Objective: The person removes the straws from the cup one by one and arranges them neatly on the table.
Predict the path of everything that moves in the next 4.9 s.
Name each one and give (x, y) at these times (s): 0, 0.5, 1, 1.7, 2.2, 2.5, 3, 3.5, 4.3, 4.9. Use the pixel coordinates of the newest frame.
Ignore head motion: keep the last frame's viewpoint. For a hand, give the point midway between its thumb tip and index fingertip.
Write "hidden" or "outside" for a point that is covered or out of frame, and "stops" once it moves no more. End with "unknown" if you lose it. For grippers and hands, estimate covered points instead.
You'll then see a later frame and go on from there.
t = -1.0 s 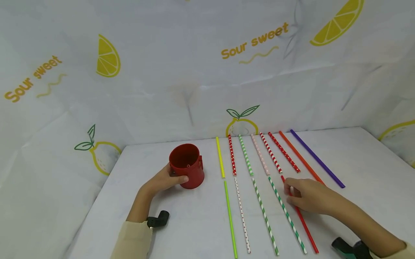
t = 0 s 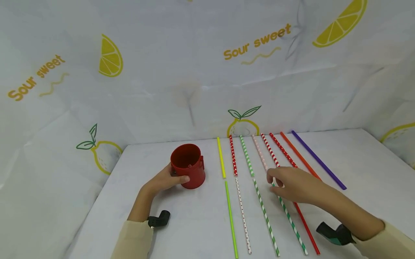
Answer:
solid red straw: (190, 166) (190, 166) (190, 166) (190, 166) (191, 166) (190, 163) (194, 156) (214, 140) (248, 140) (264, 164)
right hand: (274, 190) (244, 170) (211, 165) (193, 168) (192, 169) (193, 166) (199, 159) (221, 138) (257, 133) (269, 151)

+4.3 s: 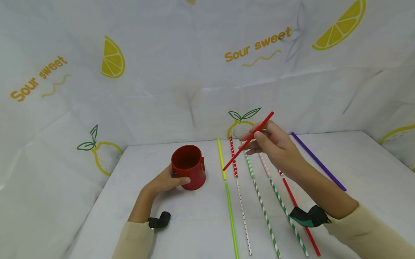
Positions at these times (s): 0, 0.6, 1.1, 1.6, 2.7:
solid red straw: (248, 141) (265, 165) (286, 185) (306, 202) (325, 218)
right hand: (257, 134) (270, 152) (283, 170) (298, 184) (319, 201)

